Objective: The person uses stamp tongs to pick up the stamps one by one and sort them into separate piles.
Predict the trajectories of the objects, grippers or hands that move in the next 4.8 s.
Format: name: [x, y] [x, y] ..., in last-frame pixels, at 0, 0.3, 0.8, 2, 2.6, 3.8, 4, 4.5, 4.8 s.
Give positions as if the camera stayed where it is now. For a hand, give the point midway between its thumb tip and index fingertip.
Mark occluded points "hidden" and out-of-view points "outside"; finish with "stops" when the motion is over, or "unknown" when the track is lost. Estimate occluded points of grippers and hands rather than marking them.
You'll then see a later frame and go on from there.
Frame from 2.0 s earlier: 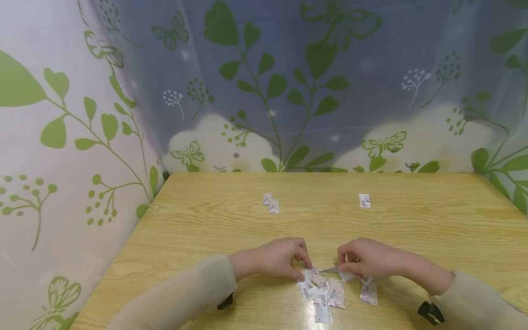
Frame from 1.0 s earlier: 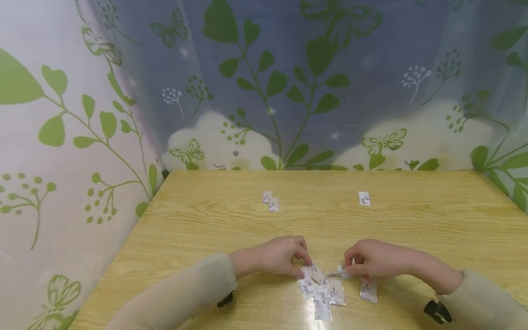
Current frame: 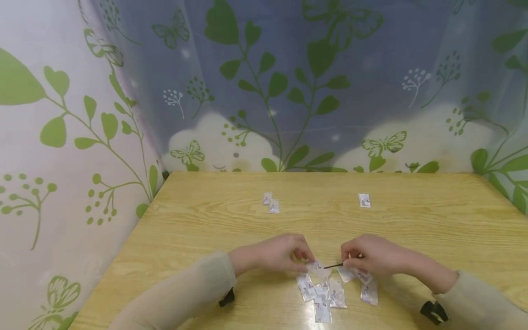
metal stamp tongs: [339, 265] [341, 251] [338, 245] [339, 245] [333, 237] [338, 227] [320, 217] [284, 204] [281, 202]
pinkish stamp: [319, 270] [322, 256] [322, 253] [319, 250] [318, 248] [318, 234] [301, 223] [267, 210] [265, 210]
left hand: [308, 262] [310, 244] [309, 246] [310, 247] [310, 246] [298, 268] [298, 272] stops
right hand: [341, 260] [343, 248] [339, 242] [340, 241] [333, 235] [337, 225] [321, 216] [287, 203] [282, 201]

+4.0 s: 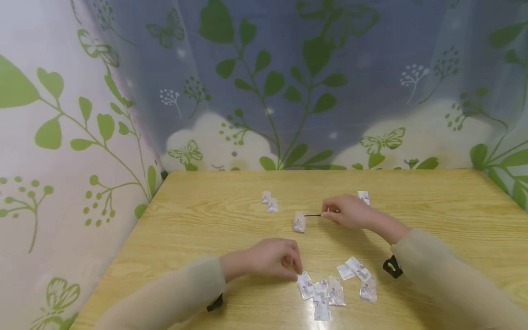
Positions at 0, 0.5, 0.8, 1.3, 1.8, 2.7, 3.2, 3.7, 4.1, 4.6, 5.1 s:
metal stamp tongs: [318, 215] [283, 202] [280, 201] [286, 197] [320, 219] [334, 271] [327, 275] [323, 266] stops
pinkish stamp: [299, 222] [265, 209] stops
right hand: [320, 214] [285, 201] [281, 199] [288, 198] [320, 219] [334, 269] [326, 273] [321, 265] [323, 268] [323, 269] [324, 265]

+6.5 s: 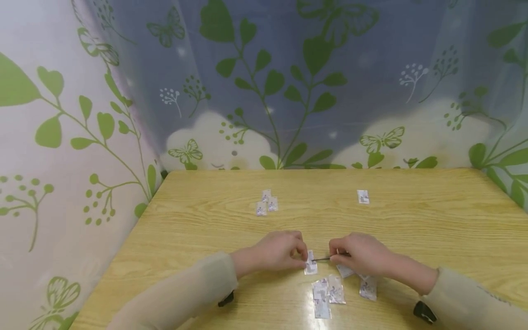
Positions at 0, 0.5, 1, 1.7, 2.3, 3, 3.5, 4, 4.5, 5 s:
metal stamp tongs: [328, 258] [354, 228] [387, 207] [389, 209] [399, 209] [353, 290] [352, 303] [346, 299] [343, 297] [350, 299]
white stamp with purple print: [310, 262] [334, 228] [365, 204] [370, 204] stops
left hand: [304, 260] [312, 274] [314, 283] stops
right hand: [328, 255] [354, 227] [382, 207] [385, 206] [392, 211] [353, 286] [352, 299] [345, 296] [344, 293] [350, 295]

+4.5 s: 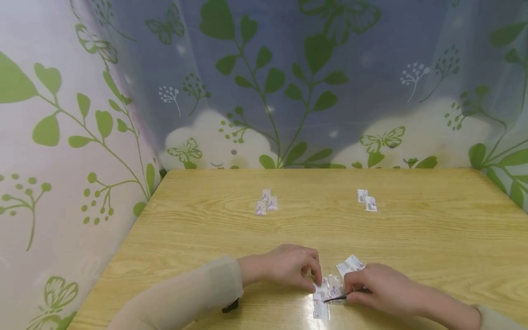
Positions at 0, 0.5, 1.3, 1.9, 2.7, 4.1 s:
metal stamp tongs: [343, 297] [351, 300] [341, 288] [339, 291] [349, 250] [330, 255]
white stamp with purple print: [321, 305] [320, 305] [320, 305] [315, 306] [323, 258] [310, 249]
left hand: [314, 283] [314, 282] [314, 282] [314, 282] [306, 263] [303, 242]
right hand: [344, 293] [350, 295] [340, 285] [339, 287] [348, 249] [328, 252]

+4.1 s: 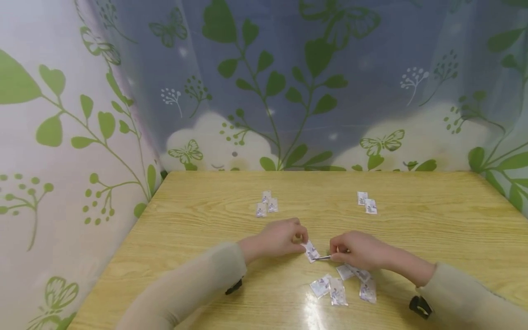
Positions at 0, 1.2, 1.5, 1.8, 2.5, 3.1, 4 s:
metal stamp tongs: [330, 257] [336, 247] [354, 230] [368, 217] [379, 210] [388, 210] [347, 265]
white stamp with purple print: [310, 250] [317, 247] [332, 231] [348, 215] [361, 207] stops
left hand: [303, 244] [303, 245] [305, 254] [310, 265] [312, 276] stops
right hand: [328, 254] [335, 244] [352, 230] [365, 217] [375, 210] [382, 211] [348, 262]

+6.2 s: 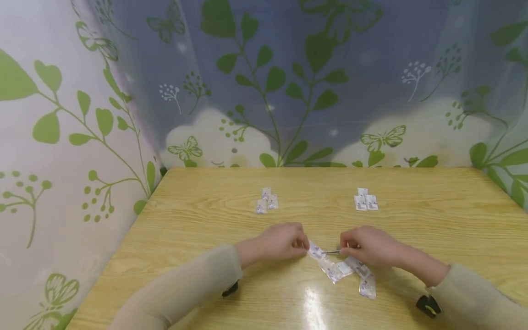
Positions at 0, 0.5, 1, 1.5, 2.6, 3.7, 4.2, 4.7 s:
metal stamp tongs: [337, 252] [332, 253] [331, 245] [341, 231] [387, 207] [383, 218] [365, 241] [354, 259]
white stamp with purple print: [316, 252] [311, 253] [312, 253] [322, 241] [367, 212] stops
left hand: [305, 248] [307, 249] [307, 249] [308, 249] [318, 260] stops
right hand: [337, 249] [331, 251] [331, 243] [341, 231] [384, 208] [380, 218] [360, 238] [350, 257]

